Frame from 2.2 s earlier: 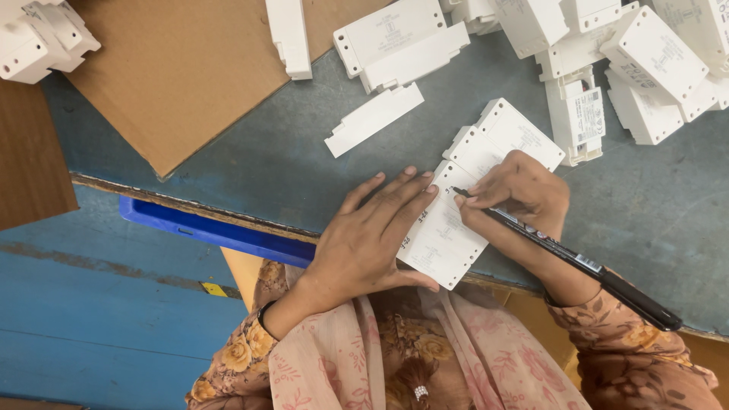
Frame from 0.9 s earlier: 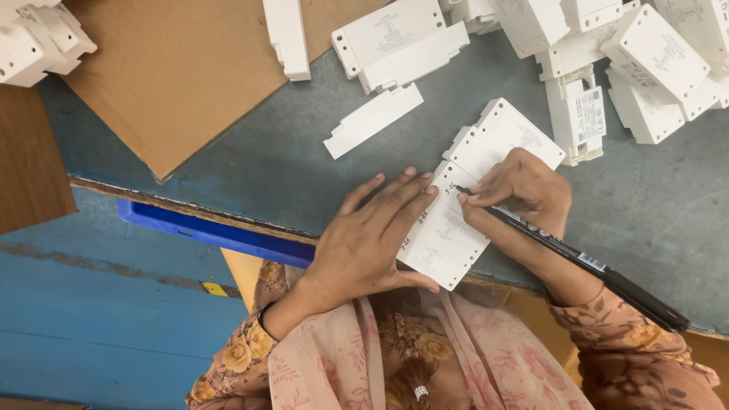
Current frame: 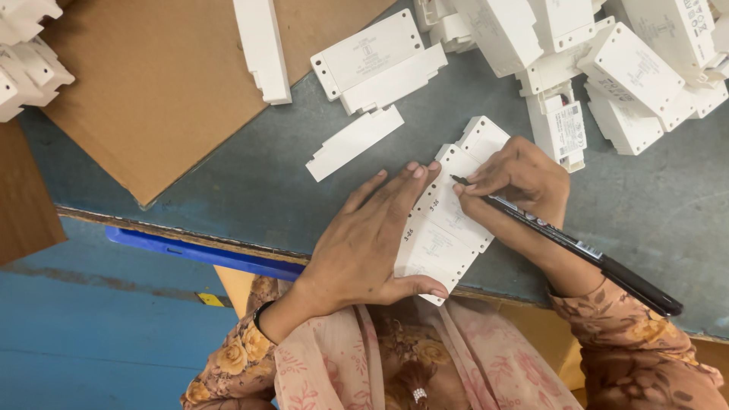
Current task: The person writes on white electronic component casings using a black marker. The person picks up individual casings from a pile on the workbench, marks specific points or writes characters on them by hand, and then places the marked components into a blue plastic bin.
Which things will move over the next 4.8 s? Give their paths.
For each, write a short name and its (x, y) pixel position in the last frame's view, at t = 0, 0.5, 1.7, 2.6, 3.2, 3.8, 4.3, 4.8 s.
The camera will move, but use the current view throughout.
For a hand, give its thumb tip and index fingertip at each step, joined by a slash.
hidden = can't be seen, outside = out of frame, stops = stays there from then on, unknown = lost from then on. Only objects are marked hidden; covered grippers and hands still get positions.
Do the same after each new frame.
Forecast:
black marker pen: (566, 244) (567, 243) (570, 247) (576, 241) (580, 238) (600, 247) (539, 242) (462, 265)
white plastic casing: (424, 285) (423, 285) (424, 284) (424, 282) (424, 283) (415, 273) (396, 261) (351, 269)
white plastic casing: (439, 254) (439, 254) (440, 254) (440, 252) (439, 252) (438, 244) (421, 233) (368, 247)
white plastic casing: (459, 223) (459, 222) (460, 222) (461, 220) (462, 220) (462, 216) (441, 209) (365, 229)
white plastic casing: (468, 180) (468, 180) (468, 180) (469, 179) (470, 179) (471, 173) (459, 177) (378, 210)
left hand: (443, 297)/(416, 170) (441, 296)/(415, 169) (441, 296)/(413, 170) (441, 297)/(414, 167) (441, 296)/(414, 167) (416, 307)/(429, 179) (410, 264)/(452, 154) (335, 258)/(385, 218)
right hand: (461, 193)/(478, 193) (462, 193)/(476, 191) (462, 193)/(481, 194) (467, 186)/(485, 190) (469, 185)/(486, 187) (511, 180)/(530, 189) (485, 179)/(497, 177) (389, 210)/(406, 213)

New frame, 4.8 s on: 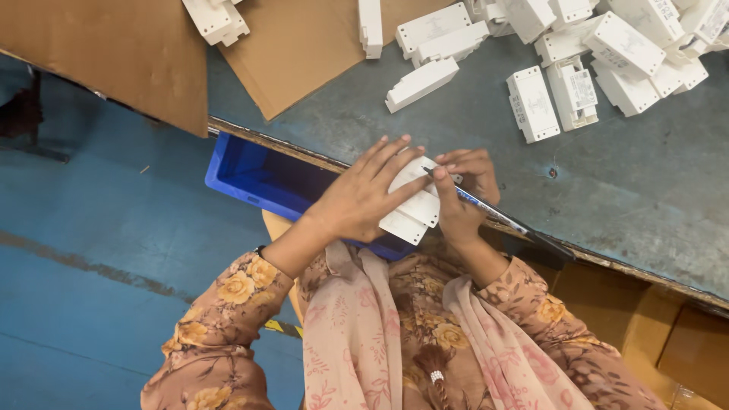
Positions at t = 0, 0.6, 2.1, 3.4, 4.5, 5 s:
black marker pen: (499, 214) (521, 195) (527, 152) (503, 168) (520, 119) (493, 123)
white plastic casing: (399, 225) (387, 268) hidden hidden hidden hidden
white plastic casing: (415, 206) (385, 237) hidden hidden hidden hidden
white plastic casing: (415, 186) (387, 212) hidden hidden hidden hidden
white plastic casing: (426, 171) (391, 195) hidden hidden hidden hidden
white plastic casing: (533, 104) (533, 104) (521, 101) (470, 159) stops
white plastic casing: (421, 84) (421, 84) (421, 84) (474, 115) (473, 134) (489, 131)
white plastic casing: (451, 44) (451, 44) (451, 44) (460, 67) (469, 105) (468, 107)
white plastic casing: (433, 27) (433, 27) (433, 27) (433, 27) (464, 76) (465, 76)
left hand: (383, 223)/(432, 176) (384, 273)/(380, 201) (397, 222)/(398, 206) (425, 97)/(446, 71) (419, 122)/(402, 79) (475, 193)/(462, 121)
right hand: (436, 168)/(450, 170) (460, 164)/(466, 163) (516, 131)/(541, 103) (475, 183)/(479, 112) (503, 90)/(500, 60) (471, 94)/(479, 56)

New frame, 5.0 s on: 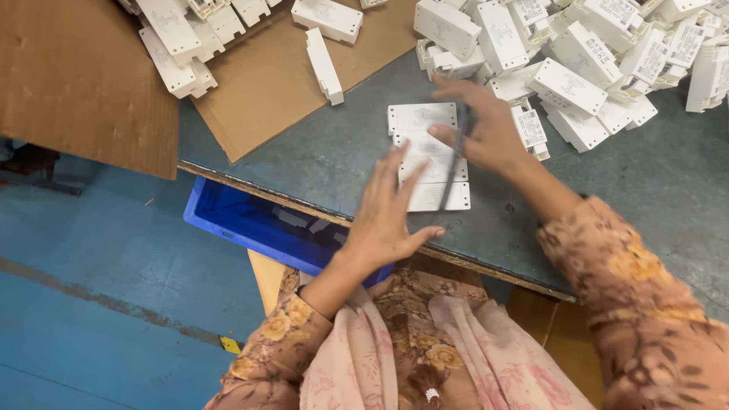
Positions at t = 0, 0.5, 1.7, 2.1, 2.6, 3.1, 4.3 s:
black marker pen: (454, 159) (496, 201) (511, 274) stops
white plastic casing: (436, 197) (426, 227) (433, 224) stops
white plastic casing: (434, 171) (443, 203) (450, 199) stops
white plastic casing: (429, 145) (457, 177) (455, 167) stops
white plastic casing: (423, 117) (470, 152) (474, 149) stops
left hand: (440, 227)/(421, 159) (404, 238)/(427, 191) (417, 234)/(406, 214) stops
right hand: (432, 133)/(437, 98) (482, 182)/(495, 138) (430, 237)/(443, 232) stops

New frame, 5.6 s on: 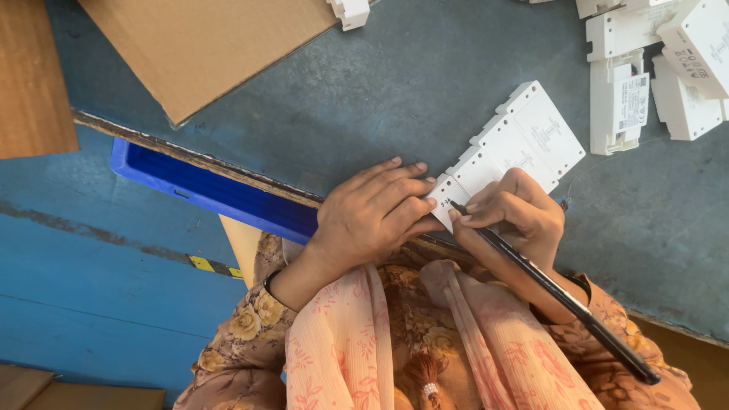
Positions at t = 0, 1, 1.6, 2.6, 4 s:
black marker pen: (554, 292) (574, 267) (574, 267) (576, 268) (582, 268)
white plastic casing: (458, 206) (463, 228) stops
left hand: (440, 224)/(425, 203) (446, 239)/(449, 180) stops
right hand: (455, 217)/(475, 222) (467, 201)/(492, 202) (467, 199)/(491, 202) (471, 200)/(493, 204) (475, 195)/(496, 200)

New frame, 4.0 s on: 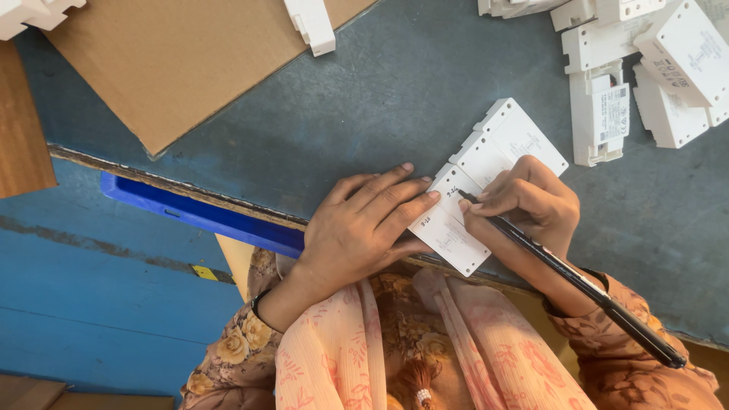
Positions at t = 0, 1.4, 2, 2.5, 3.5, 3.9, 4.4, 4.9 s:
black marker pen: (571, 278) (591, 253) (604, 254) (599, 254) (599, 249) (613, 247) (622, 223) (621, 230)
white plastic casing: (469, 200) (472, 217) (473, 217) (473, 217) (474, 217) (475, 216) stops
white plastic casing: (491, 163) (494, 176) (494, 176) (495, 177) (495, 177) (495, 177) (502, 184) (502, 184)
left hand: (433, 251)/(434, 195) (438, 265)/(455, 160) (436, 265)/(455, 162) unknown
right hand: (463, 205)/(484, 211) (478, 186)/(503, 191) (482, 189)/(507, 193) (483, 185)/(507, 190) (484, 180)/(508, 187) (493, 182)/(517, 188) (500, 161)/(525, 163) (498, 167)/(521, 168)

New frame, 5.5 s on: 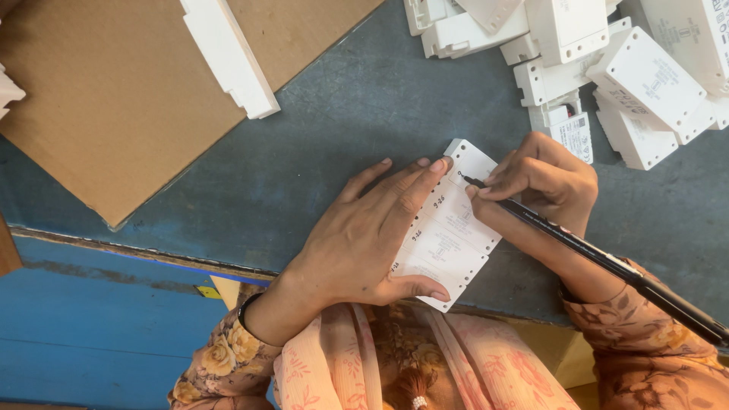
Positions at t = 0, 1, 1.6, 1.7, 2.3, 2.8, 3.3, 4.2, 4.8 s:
black marker pen: (597, 260) (599, 257) (597, 253) (599, 256) (619, 203) (534, 244) (424, 307) (610, 297) (536, 180)
white plastic casing: (424, 289) (425, 288) (425, 288) (425, 288) (433, 288) (349, 272) hidden hidden hidden
white plastic casing: (447, 255) (447, 256) (447, 256) (447, 257) (449, 255) (365, 299) hidden hidden hidden
white plastic casing: (465, 222) (467, 222) (467, 221) (467, 222) (471, 224) (386, 265) hidden hidden hidden
white plastic casing: (477, 172) (479, 172) (478, 172) (479, 173) (495, 193) (408, 241) hidden hidden hidden
left hand: (445, 306)/(434, 162) (445, 306)/(437, 162) (443, 306)/(436, 163) (444, 307)/(435, 162) (463, 291)/(477, 127) (278, 290)/(314, 240) (229, 226)/(262, 198) (319, 308)/(306, 251) outside
right hand: (469, 193)/(495, 195) (472, 185)/(500, 191) (474, 181)/(500, 189) (476, 183)/(502, 190) (506, 150)/(529, 159) (428, 215)/(445, 225) (330, 288)/(346, 287) (596, 245)/(562, 209) (507, 162)/(542, 136)

